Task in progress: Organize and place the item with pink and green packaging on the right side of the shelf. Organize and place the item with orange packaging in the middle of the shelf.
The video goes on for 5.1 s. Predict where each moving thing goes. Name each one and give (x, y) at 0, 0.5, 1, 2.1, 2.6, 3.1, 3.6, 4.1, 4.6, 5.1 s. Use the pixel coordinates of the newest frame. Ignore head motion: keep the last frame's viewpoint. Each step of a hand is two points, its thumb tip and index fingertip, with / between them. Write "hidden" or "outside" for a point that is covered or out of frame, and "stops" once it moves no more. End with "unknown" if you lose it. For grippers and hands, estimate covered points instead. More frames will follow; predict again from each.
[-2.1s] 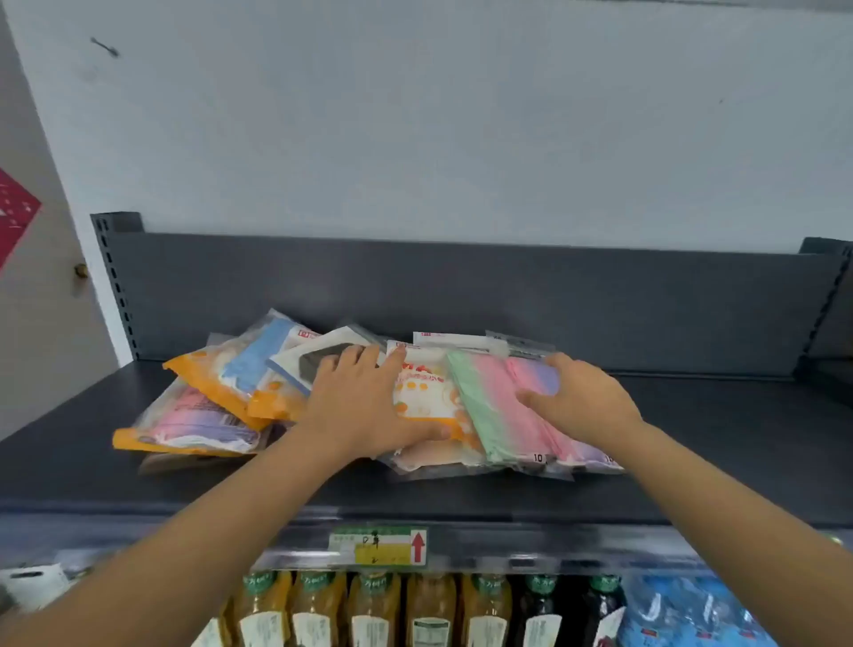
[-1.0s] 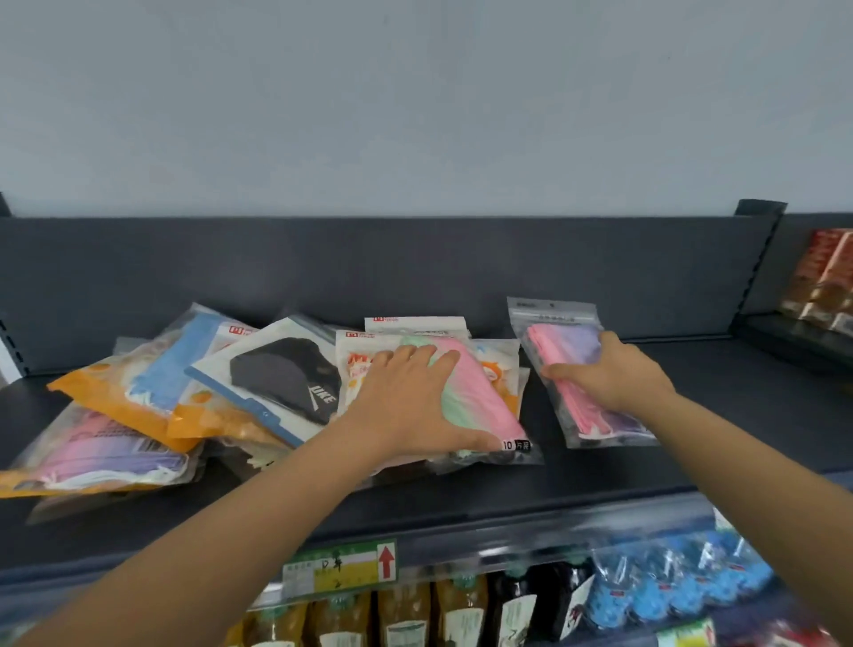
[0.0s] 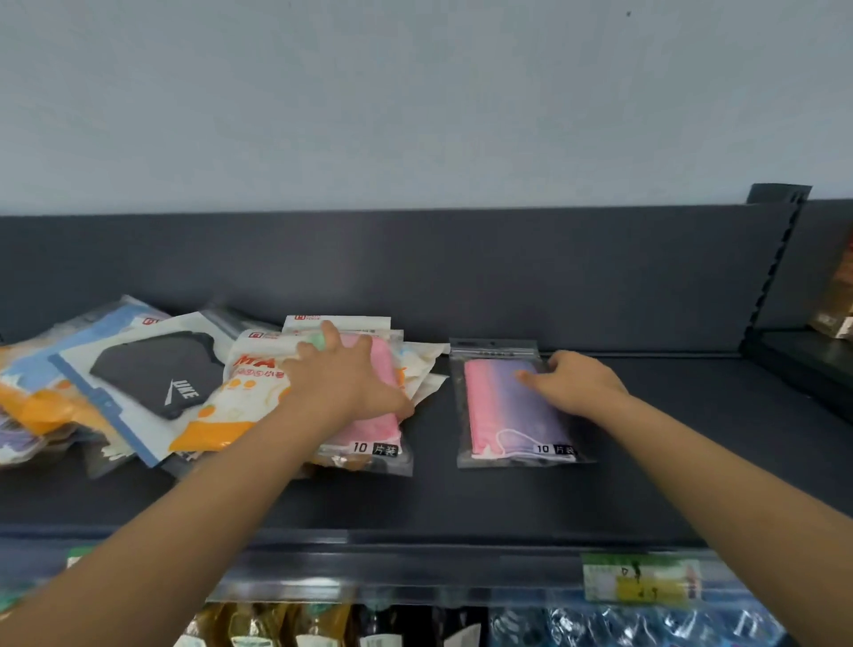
pink and purple mask pack: (512, 404) (513, 430) (515, 456) (515, 456) (515, 456) hidden hidden hidden hidden hidden
pink and green mask pack: (363, 400) (514, 403) (506, 400) stops
orange and white mask pouch: (253, 390) (253, 390) (253, 390) (316, 358) (557, 328) (647, 391) (629, 402) (606, 394) stops
black mask pack: (153, 378) (153, 378) (153, 378) (153, 378) (153, 378) (153, 378) (153, 378) (153, 378) (196, 387) (151, 384)
orange and white mask pouch: (340, 324) (340, 324) (340, 324) (340, 324) (340, 324) (340, 324) (340, 324) (340, 324) (318, 360) (263, 359)
left hand: (408, 412)/(372, 337) (565, 413)/(509, 361) (440, 347)/(389, 291) (294, 338)/(275, 321) (535, 318)/(502, 295) (681, 362)/(643, 362) (638, 367)/(585, 329) (317, 374)/(280, 315) (230, 384)/(196, 326) (162, 386)/(140, 335)
right hand: (522, 370)/(547, 372) (581, 342)/(613, 365) (489, 337)/(520, 334) (296, 363)/(336, 330) (569, 347)/(583, 319) (668, 396)/(678, 365) (615, 350)/(631, 324) (346, 370)/(392, 339) (261, 384)/(349, 351) (209, 384)/(289, 353)

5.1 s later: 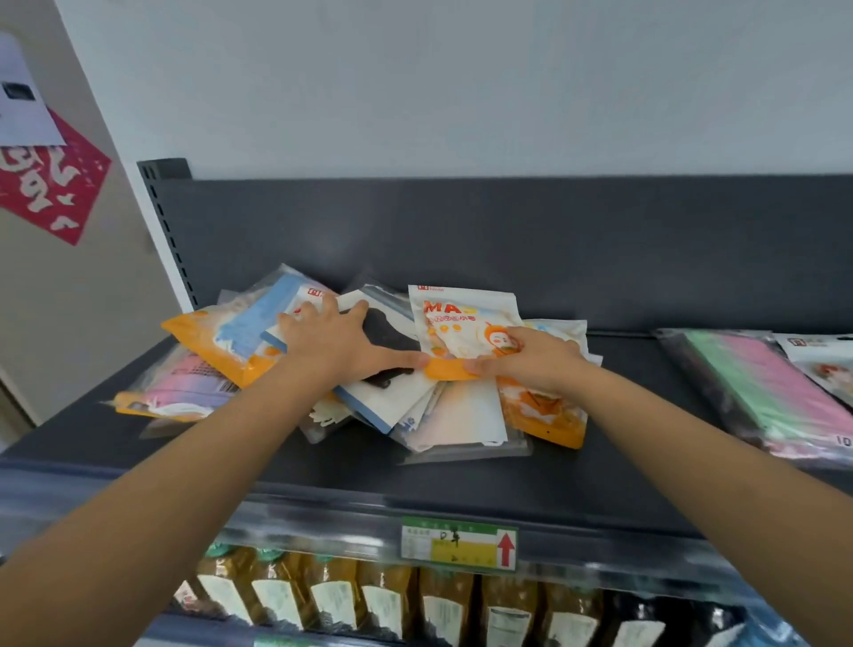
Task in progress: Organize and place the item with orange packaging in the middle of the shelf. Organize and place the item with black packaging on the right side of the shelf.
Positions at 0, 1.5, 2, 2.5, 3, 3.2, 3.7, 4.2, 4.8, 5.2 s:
orange and white mask pouch: (824, 364) (824, 364) (824, 364) (824, 364) (824, 364) (824, 364) (824, 364) (824, 364) (824, 364) outside
black mask pack: (373, 354) (552, 230) outside outside outside outside outside outside outside outside
left hand: (427, 360)/(363, 305) (530, 221)/(490, 187) outside outside outside outside outside (743, 345)/(692, 340) (778, 359)/(740, 332) (796, 378)/(744, 332)
right hand: (461, 359)/(502, 329) (659, 288)/(645, 290) outside outside outside outside outside outside outside outside

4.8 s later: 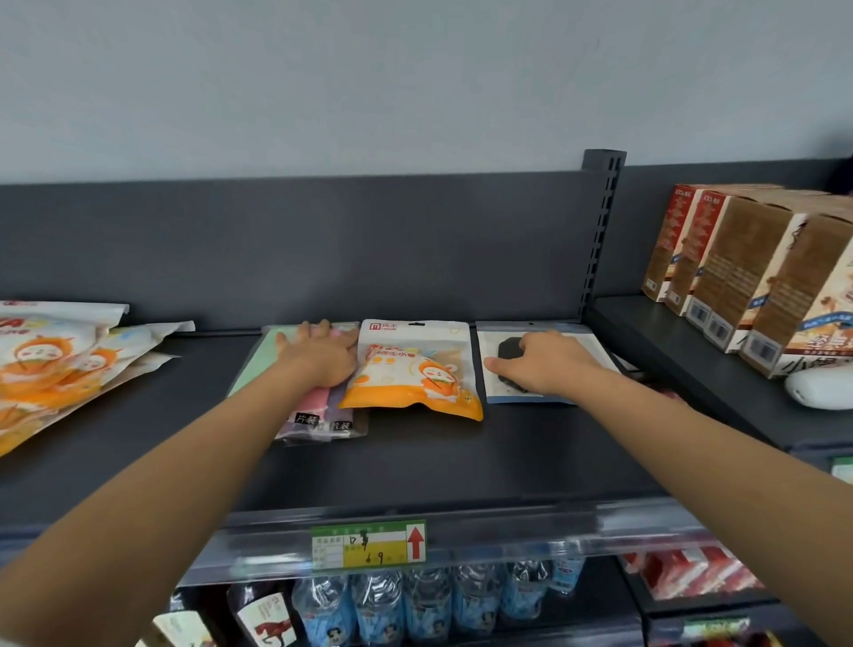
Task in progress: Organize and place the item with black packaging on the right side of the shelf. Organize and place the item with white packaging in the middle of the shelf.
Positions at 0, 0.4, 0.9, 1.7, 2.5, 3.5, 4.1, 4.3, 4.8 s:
pink and green mask pack: (300, 378) (301, 376) (265, 383) stops
orange and white mask pouch: (413, 371) (431, 376) (430, 375) (411, 363) stops
white face mask pack with green label: hidden hidden outside outside outside outside outside outside (118, 327)
left hand: (358, 344)/(353, 321) (370, 360)/(354, 321) (412, 368)/(403, 328) (245, 381)/(201, 321) outside outside outside outside (44, 354)/(93, 332)
right hand: (483, 357)/(522, 377) (481, 361)/(520, 373) (455, 362)/(468, 350) (298, 366)/(330, 315) outside outside outside outside (119, 322)/(164, 301)

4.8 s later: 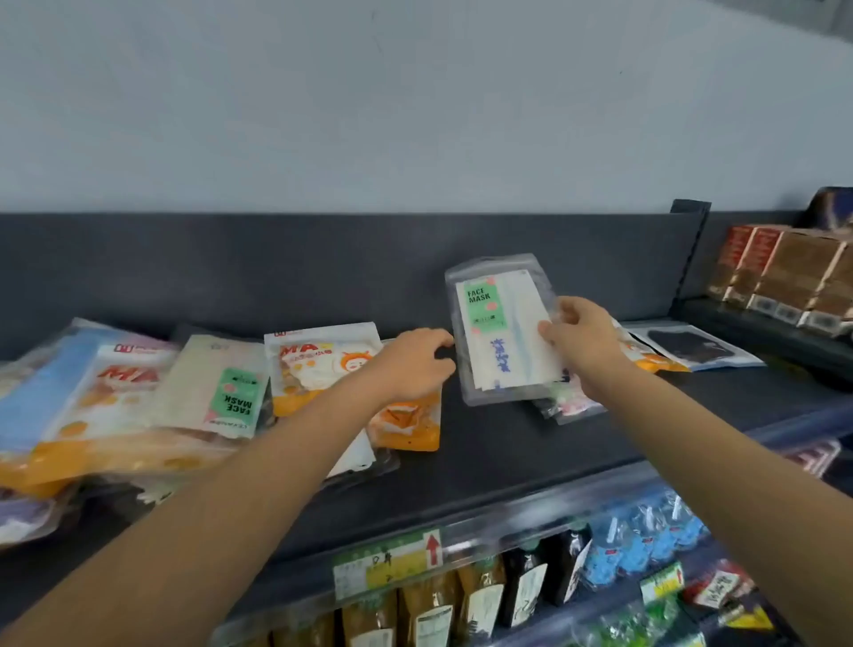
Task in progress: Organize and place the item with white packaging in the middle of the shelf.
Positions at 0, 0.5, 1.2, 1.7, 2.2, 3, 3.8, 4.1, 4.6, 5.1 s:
white face mask pack with green label: (504, 330) (471, 385) (462, 395) stops
orange and white mask pouch: (324, 363) (324, 363) (341, 361) (324, 362) (433, 320) (626, 325) (620, 343) stops
orange and white mask pouch: (407, 404) (407, 404) (407, 404) (407, 404) (407, 404) (407, 404) (407, 404) (396, 393) (377, 375) (371, 372)
left hand: (453, 355)/(457, 338) (426, 377)/(425, 358) (344, 352)/(313, 324) (316, 340)/(267, 338) (426, 312)/(395, 309) (616, 332)/(607, 314) (581, 320)/(534, 319) (467, 352)/(413, 341) (317, 393)/(257, 369) (354, 359)/(312, 332)
right hand: (544, 321)/(549, 306) (495, 369)/(500, 359) (405, 364)/(415, 335) (367, 363)/(389, 339) (477, 328)/(503, 300) (646, 322)/(658, 323) (599, 306)/(604, 294) (503, 344)/(509, 330) (399, 380)/(424, 359) (378, 357)/(403, 348)

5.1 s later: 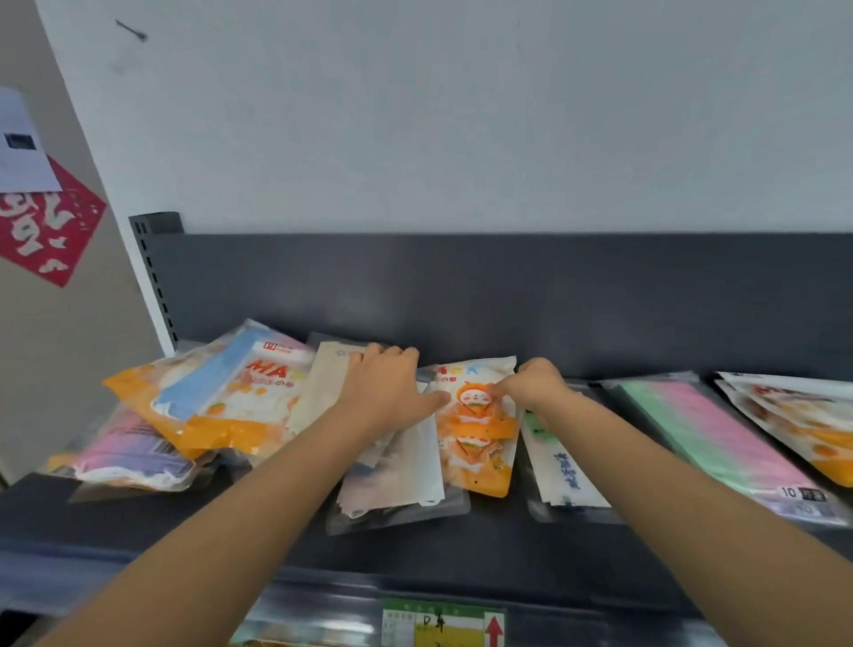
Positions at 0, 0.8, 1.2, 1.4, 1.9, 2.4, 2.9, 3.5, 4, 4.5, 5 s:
orange and white mask pouch: (476, 400) (606, 364) (789, 391) outside outside outside outside outside outside outside hidden
orange and white mask pouch: (477, 460) (477, 460) (477, 460) (477, 460) (477, 460) (477, 460) (487, 432) (637, 362) (839, 366) (789, 390) (812, 383)
left hand: (451, 386)/(418, 351) (587, 346)/(542, 324) (754, 386)/(725, 373) (827, 387)/(775, 361) (836, 389)/(756, 367) (645, 383)/(587, 354) (462, 392)/(443, 377) (598, 358)/(554, 357) (840, 356)/(789, 361) (820, 368)/(778, 382) (618, 378)/(560, 382)
right hand: (483, 386)/(516, 380) (678, 345)/(692, 329) outside outside outside (694, 375)/(694, 366) (507, 415)/(529, 409) (701, 353)/(697, 328) outside outside (691, 363)/(691, 347)

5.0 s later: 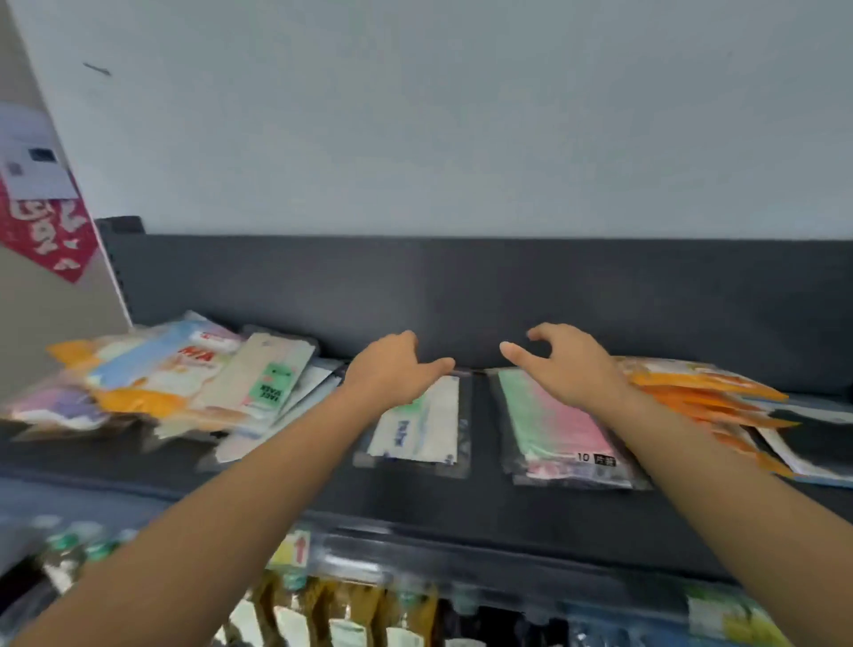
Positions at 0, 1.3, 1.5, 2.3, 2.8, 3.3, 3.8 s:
beige face mask pack with green label: (260, 378) (294, 377) (299, 378) (415, 395) (419, 402) stops
pastel gradient face mask pack: (280, 424) (280, 424) (280, 424) (280, 424) (280, 424) (271, 433) (374, 382)
orange and white mask pouch: (173, 374) (201, 384) (217, 393) (199, 387) (199, 387) (206, 388) (216, 391)
left hand: (451, 357)/(413, 361) (249, 359)/(238, 324) (254, 360)/(241, 335) (394, 390)/(375, 385) (314, 375)/(312, 355) (287, 369)/(291, 346) (337, 361)/(338, 345)
right hand: (502, 343)/(528, 334) (265, 358)/(312, 358) (281, 354)/(323, 353) (428, 381)/(448, 372) (306, 389)/(332, 380) (308, 401)/(332, 386) (411, 345)/(437, 318)

